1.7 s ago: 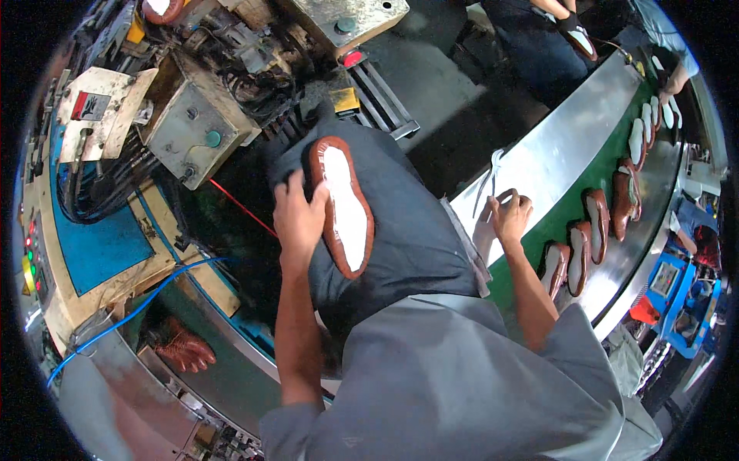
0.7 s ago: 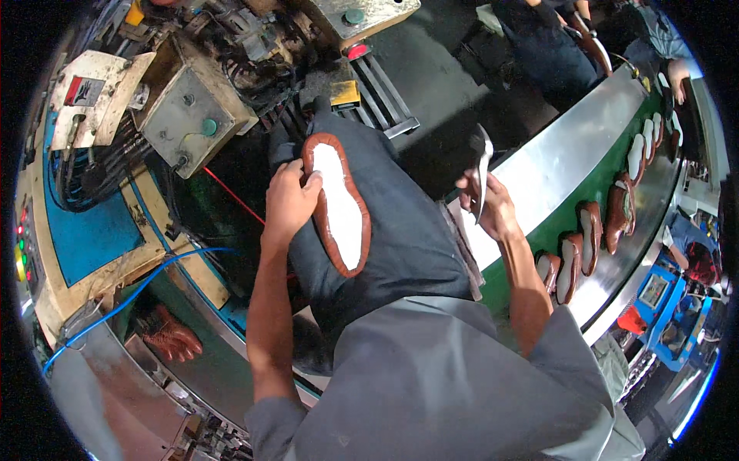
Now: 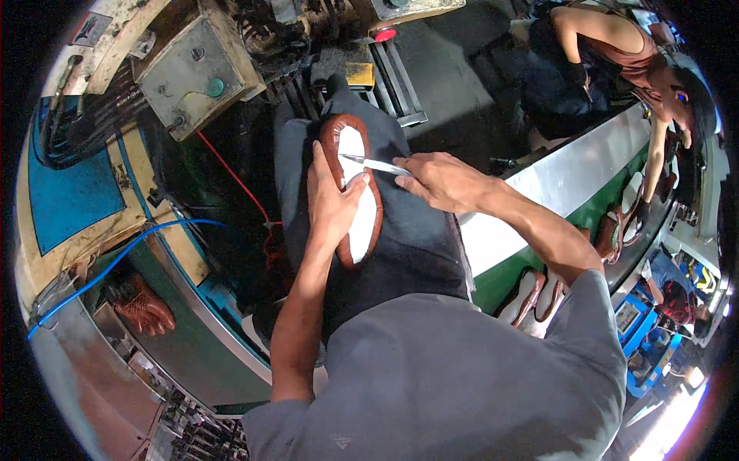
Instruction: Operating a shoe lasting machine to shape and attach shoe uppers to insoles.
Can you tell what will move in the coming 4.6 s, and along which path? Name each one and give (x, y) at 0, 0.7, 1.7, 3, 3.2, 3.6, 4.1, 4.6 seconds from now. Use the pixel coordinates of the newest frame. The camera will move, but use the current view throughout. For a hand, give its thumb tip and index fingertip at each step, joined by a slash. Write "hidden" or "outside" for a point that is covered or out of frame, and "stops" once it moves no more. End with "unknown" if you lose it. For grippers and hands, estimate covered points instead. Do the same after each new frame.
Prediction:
metal lasting pliers: (379, 165) (349, 139) (343, 119) (335, 127) (370, 134) (385, 132) (354, 141) (386, 126)
brown leather shoe with white insole: (352, 190) (365, 201) (360, 215) (246, 283) (165, 384) (182, 364) (176, 370) (176, 370)
left hand: (364, 177)/(316, 144) (349, 163)/(322, 140) (358, 173)/(326, 137) (307, 237)/(283, 204) (230, 295)/(197, 289) (218, 337)/(198, 336) (189, 168)/(187, 155) outside
right hand: (398, 181)/(403, 170) (389, 162)/(398, 150) (361, 150)/(378, 147) (369, 152)/(366, 133) (391, 158)/(393, 143) (396, 157)/(396, 138) (371, 166)/(385, 153) (391, 156)/(400, 149)

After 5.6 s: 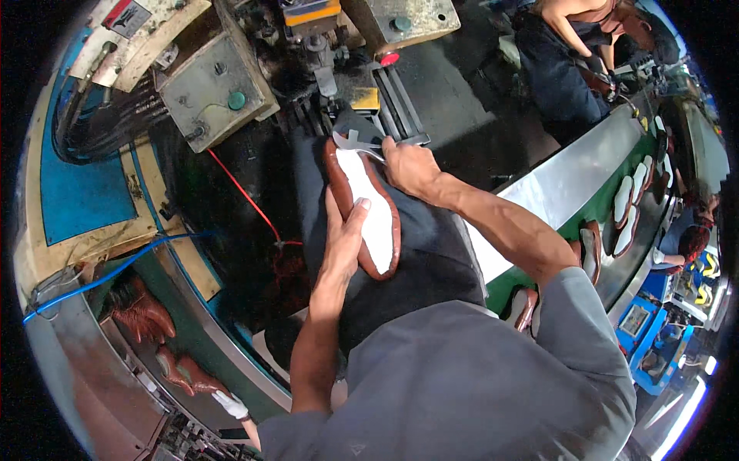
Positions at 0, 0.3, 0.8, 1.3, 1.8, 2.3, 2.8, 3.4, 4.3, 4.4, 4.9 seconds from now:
metal lasting pliers: (360, 146) (357, 148) (446, 135) (486, 188) (514, 231) stops
brown leather shoe with white insole: (364, 207) (362, 207) (368, 199) (428, 215) (452, 264) (250, 297) (206, 370) (196, 378) stops
brown leather shoe with white insole: (522, 309) (522, 309) (522, 309) (522, 309) (522, 309) hidden hidden hidden (530, 323) (536, 316) (501, 215)
left hand: (368, 202)/(341, 176) (363, 201)/(338, 176) (377, 211)/(336, 178) (414, 253)/(378, 214) (428, 264)/(386, 217) (272, 277)/(207, 242) (245, 377)/(218, 374) (238, 235)/(239, 233) (333, 151)/(337, 135) (341, 149)/(346, 132) (498, 160)/(504, 126)
right hand: (393, 149)/(393, 135) (392, 156)/(393, 146) (448, 170)/(458, 159) (504, 217)/(492, 178) (437, 289)/(428, 234) (395, 251)/(383, 219) (390, 225)/(381, 217) (556, 217)/(562, 210) (488, 324)/(513, 329) (498, 314)/(519, 320) (480, 230)/(489, 196)

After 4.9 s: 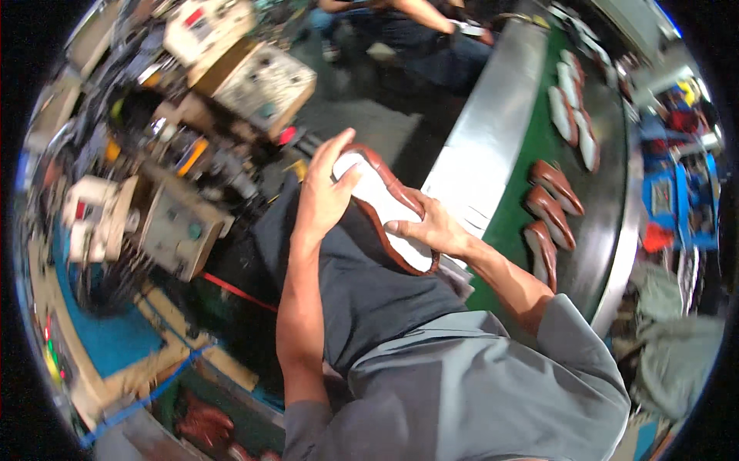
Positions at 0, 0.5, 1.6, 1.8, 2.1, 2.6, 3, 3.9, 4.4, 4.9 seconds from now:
brown leather shoe with white insole: (387, 207) (336, 248) (323, 228) (319, 226) (298, 195) (150, 114) (149, 126) (188, 144) (152, 131) (131, 117)
left hand: (360, 168)/(348, 139) (278, 213)/(276, 205) (278, 207)/(275, 203) (271, 210)/(274, 208) (247, 201)/(249, 193) (264, 215)/(258, 212) (260, 222)/(257, 220) (256, 236)/(254, 236) (257, 230)/(256, 229) (257, 237)/(256, 235)
right hand: (390, 229)/(396, 194) (317, 240)/(320, 200) (367, 272)/(330, 258) (363, 269)/(326, 255) (339, 246)/(295, 224) (181, 153)/(157, 130) (183, 166)/(153, 146) (217, 182)/(219, 153) (190, 179)/(156, 156) (154, 152)/(129, 135)

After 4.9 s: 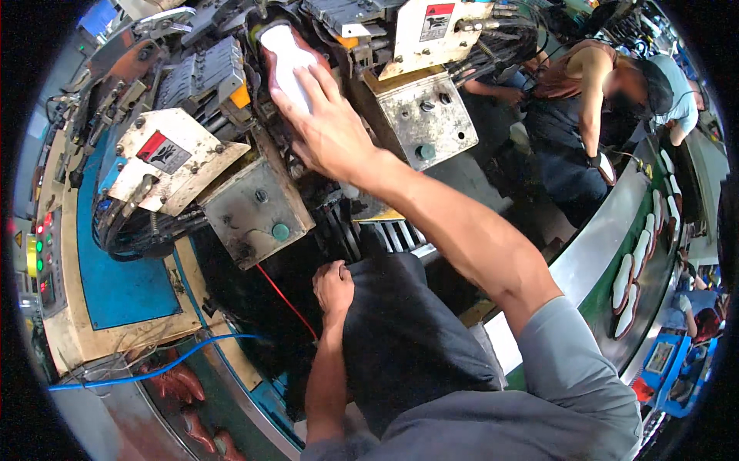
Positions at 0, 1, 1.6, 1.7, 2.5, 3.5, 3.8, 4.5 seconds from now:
brown leather shoe with white insole: (602, 380) (602, 380) (540, 403) (538, 391) (511, 419) (502, 427) (511, 411) (512, 397)
left hand: (344, 268)/(342, 263) (333, 252)/(331, 247) (334, 238)/(331, 231) (332, 238)/(329, 225) (418, 306)/(412, 285) (410, 301)/(410, 281) (422, 300)/(421, 281) (427, 303)/(428, 284)
right hand: (298, 135)/(277, 92) (373, 216)/(365, 178) (516, 419)/(542, 407) (515, 402)/(540, 397) (445, 360)/(447, 316) (435, 300)/(439, 292) (435, 315)/(443, 279) (431, 323)/(439, 285)

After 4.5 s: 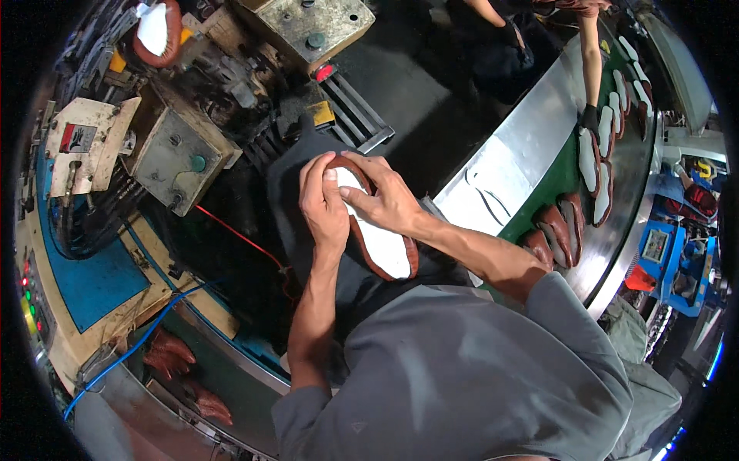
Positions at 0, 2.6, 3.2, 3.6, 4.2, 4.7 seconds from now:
brown leather shoe with white insole: (156, 31) (212, 252) (188, 186) (199, 161) (216, 343) (233, 406)
brown leather shoe with white insole: (373, 219) (168, 47) (159, 32) (153, 27) (146, 20) (146, 20)
left hand: (333, 173)/(331, 153) (219, 271)/(211, 237) (241, 219)/(180, 207) (242, 198)/(185, 196) (239, 339)/(213, 349) (237, 345)/(228, 347)
right hand: (344, 194)/(346, 152) (205, 92)/(180, 63) (174, 69)/(150, 43) (152, 46)/(134, 18) (310, 74)/(280, 66) (403, 131)/(400, 119)

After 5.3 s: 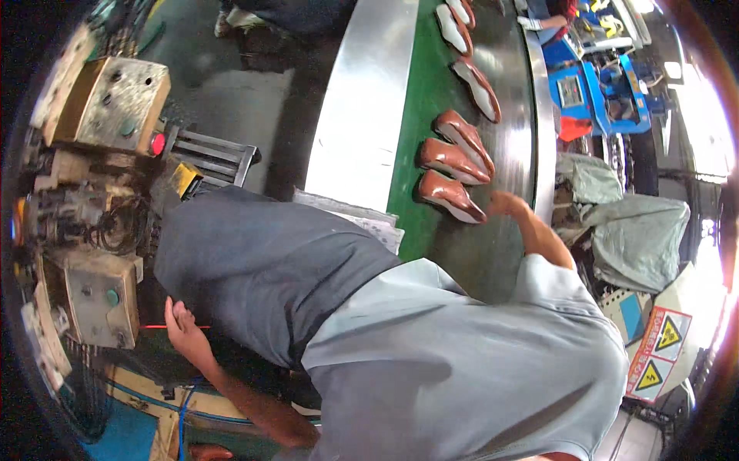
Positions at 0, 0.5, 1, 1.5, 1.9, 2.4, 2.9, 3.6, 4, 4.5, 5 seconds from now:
brown leather shoe with white insole: hidden hidden hidden hidden hidden hidden hidden (42, 235) (100, 353) (122, 333) (100, 299)
brown leather shoe with white insole: (450, 197) (431, 190) (254, 223) (246, 258) (253, 252) (218, 268) (216, 266) (100, 160) (50, 188) (49, 196) hidden
left hand: (178, 306)/(170, 298) (304, 171)/(300, 145) (179, 202)/(172, 187) (174, 252)/(170, 232) (180, 262)/(177, 232) (173, 280)/(166, 277) (166, 284)/(162, 271) (37, 246)/(35, 227) (123, 376)/(109, 351) (149, 346)/(129, 331) (148, 315)/(112, 309)
right hand: (484, 210)/(486, 195) (435, 205)/(441, 179) (240, 238)/(224, 171) (197, 264)/(174, 223) (204, 231)/(197, 215) (267, 292)/(220, 308) (260, 290)/(222, 302) (126, 213)/(76, 204) (70, 232)/(42, 225) (76, 239)/(42, 239) unknown

